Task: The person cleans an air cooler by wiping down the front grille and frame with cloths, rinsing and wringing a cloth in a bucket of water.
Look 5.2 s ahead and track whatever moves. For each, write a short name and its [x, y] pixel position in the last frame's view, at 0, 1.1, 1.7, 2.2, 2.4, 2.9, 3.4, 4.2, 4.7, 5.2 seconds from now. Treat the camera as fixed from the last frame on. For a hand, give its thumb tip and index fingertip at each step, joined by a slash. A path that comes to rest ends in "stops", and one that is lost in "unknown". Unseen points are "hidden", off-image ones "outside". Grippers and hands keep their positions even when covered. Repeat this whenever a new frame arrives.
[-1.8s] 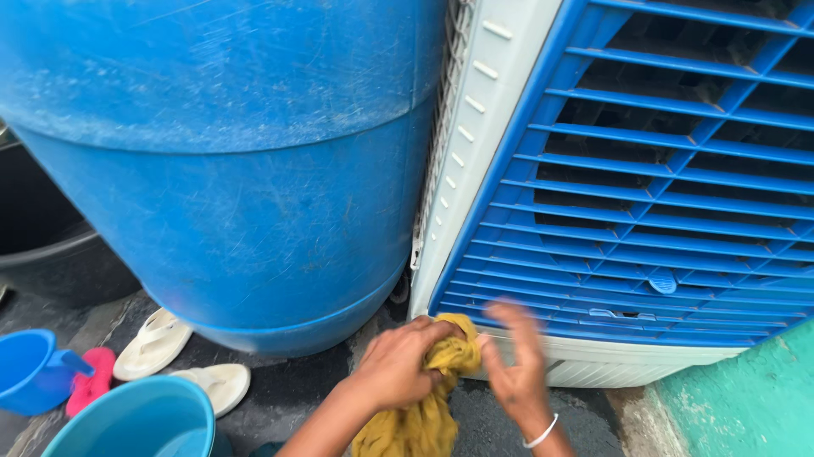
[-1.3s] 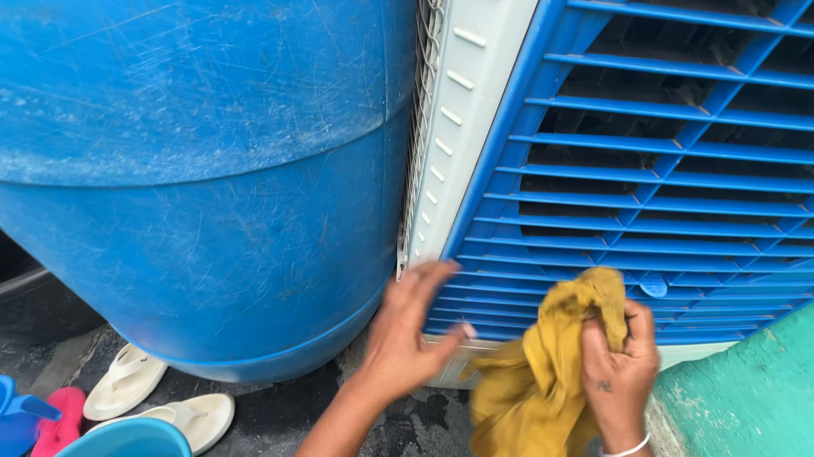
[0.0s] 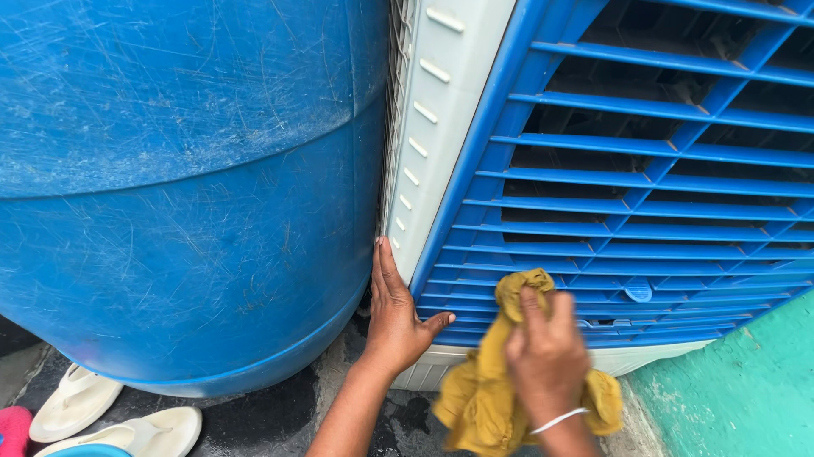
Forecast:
yellow cloth: [499, 378] [482, 374] [523, 368] [526, 360] [538, 357] [542, 344] [502, 351] [467, 344] [536, 352] [613, 351]
right hand: [521, 319]/[519, 287] [532, 310]/[532, 297] [558, 299]/[568, 274] [567, 290]/[579, 262] [568, 288]/[581, 268] [558, 276]/[589, 249] [534, 319]/[550, 306] [500, 301]/[523, 277] [564, 318]/[602, 281] [625, 319]/[664, 288]

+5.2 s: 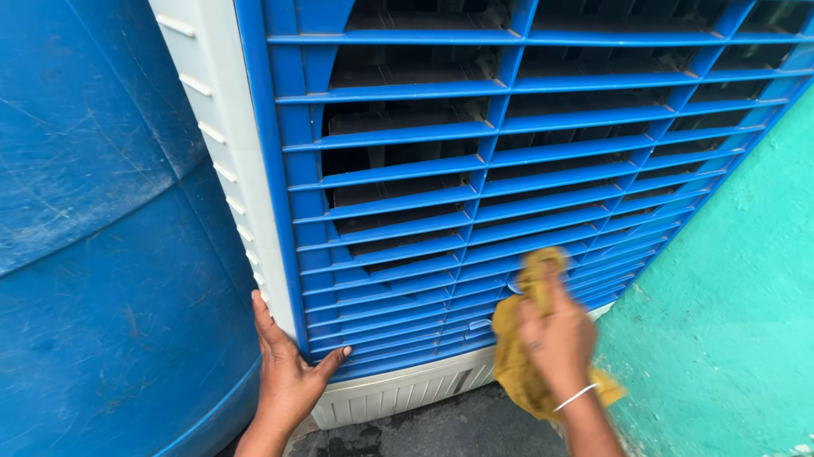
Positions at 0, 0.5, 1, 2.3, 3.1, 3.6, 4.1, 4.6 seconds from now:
yellow cloth: [521, 336] [532, 355] [526, 370] [498, 373] [515, 364] [514, 372] [510, 368] [513, 376]
right hand: [525, 302]/[553, 265] [562, 285]/[587, 252] [555, 308]/[573, 285] [523, 326]/[545, 301] [538, 314]/[560, 288] [538, 315]/[564, 288] [530, 324]/[552, 293] [534, 315]/[559, 283]

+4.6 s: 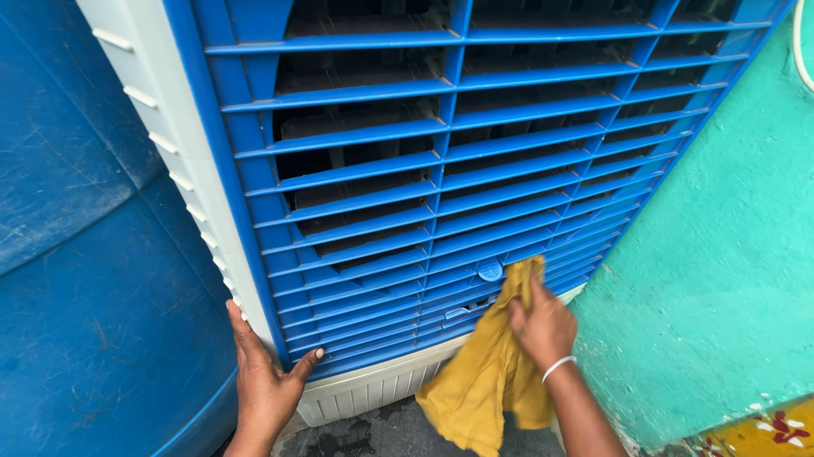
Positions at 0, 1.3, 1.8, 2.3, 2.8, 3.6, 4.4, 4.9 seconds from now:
yellow cloth: [490, 363] [489, 351] [578, 249] [554, 297] [592, 261] [538, 400] [560, 280] [529, 288]
left hand: [320, 351]/[224, 304] [319, 347]/[222, 298] [295, 300]/[202, 262] [288, 298]/[205, 269] [290, 292]/[207, 270] [291, 301]/[203, 270] [292, 290]/[212, 261] [290, 296]/[207, 270]
right hand: [507, 303]/[529, 271] [512, 293]/[539, 264] [628, 184]/[677, 172] [537, 261]/[567, 249] [629, 226]/[660, 228] [551, 366]/[586, 350] [594, 252]/[619, 246] [544, 266]/[581, 257]

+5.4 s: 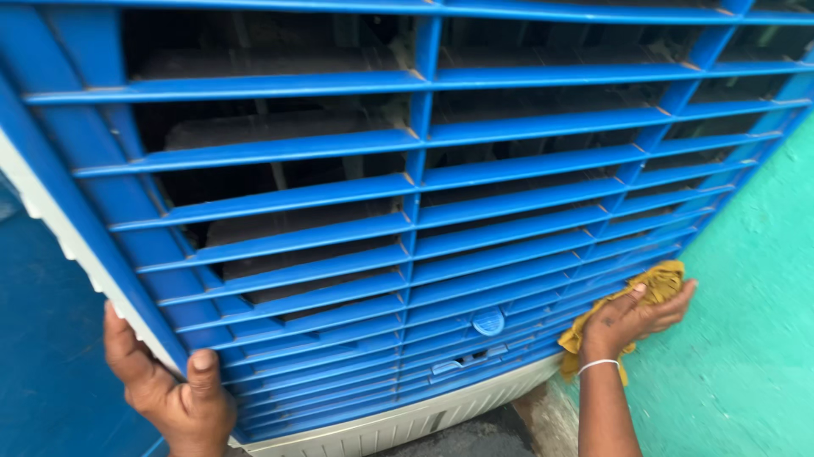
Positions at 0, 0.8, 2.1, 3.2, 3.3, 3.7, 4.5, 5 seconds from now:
yellow cloth: [610, 308] [588, 313] [511, 372] [485, 398] [496, 386] [539, 364] [506, 377] [572, 343]
left hand: [204, 351]/[108, 304] [201, 343]/[107, 297] [206, 334]/[110, 296] [201, 337]/[102, 294] [201, 336]/[106, 292] [204, 338]/[110, 293] [202, 336]/[114, 294] [204, 342]/[113, 299]
right hand: [640, 281]/[693, 284] [616, 298]/[677, 309] [556, 331]/[585, 316] [537, 335]/[572, 319] [545, 330]/[579, 315] [588, 314]/[621, 306] [551, 318]/[581, 314] [620, 305]/[642, 310]

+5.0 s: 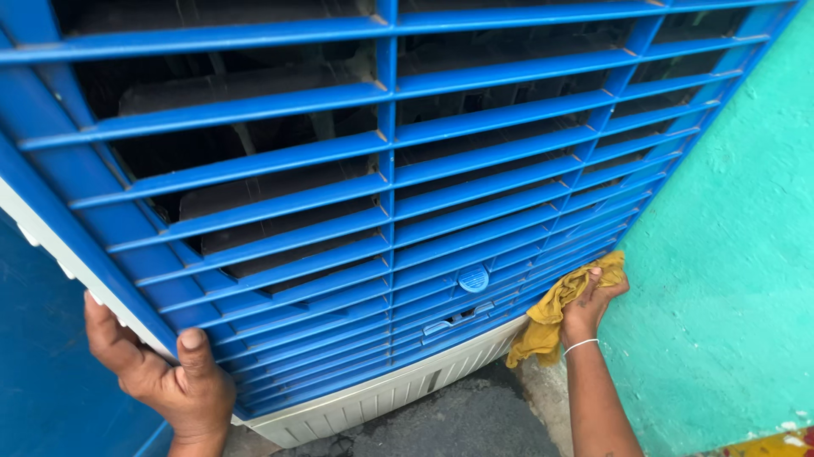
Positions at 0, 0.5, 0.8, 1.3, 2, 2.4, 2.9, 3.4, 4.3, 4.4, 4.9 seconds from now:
yellow cloth: [556, 308] [492, 341] [491, 353] [536, 318] [439, 395] [479, 317] [336, 432] [539, 341] [406, 394] [395, 403] [492, 349]
left hand: [191, 335]/[90, 302] [191, 329]/[95, 296] [199, 323]/[108, 290] [198, 330]/[98, 300] [192, 327]/[82, 297] [202, 324]/[93, 295] [202, 330]/[92, 298] [202, 329]/[94, 296] [192, 329]/[80, 301] [189, 330]/[79, 299] [260, 370]/[114, 302]
right hand: [598, 267]/[619, 270] [527, 301]/[551, 299] [547, 289]/[569, 295] [577, 272]/[598, 282] [483, 328]/[527, 311] [485, 289]/[532, 276] [330, 432]/[353, 377] [518, 313]/[520, 269] [410, 342]/[422, 322] [401, 351]/[412, 330] [494, 294]/[513, 272]

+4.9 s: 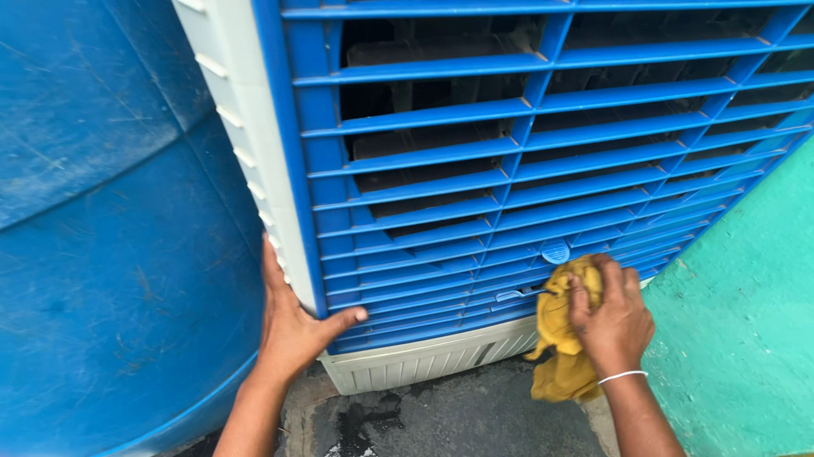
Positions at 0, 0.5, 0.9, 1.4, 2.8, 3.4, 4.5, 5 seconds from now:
yellow cloth: [562, 330] [457, 356] [553, 333] [467, 356] [581, 319] [473, 364] [511, 350] [506, 339]
right hand: [571, 280]/[593, 262] [474, 308]/[499, 287] [570, 281]/[596, 271] [483, 306]/[506, 295] [602, 271]/[624, 269] [489, 303]/[513, 295] [524, 296]/[545, 287] [519, 293]/[543, 284]

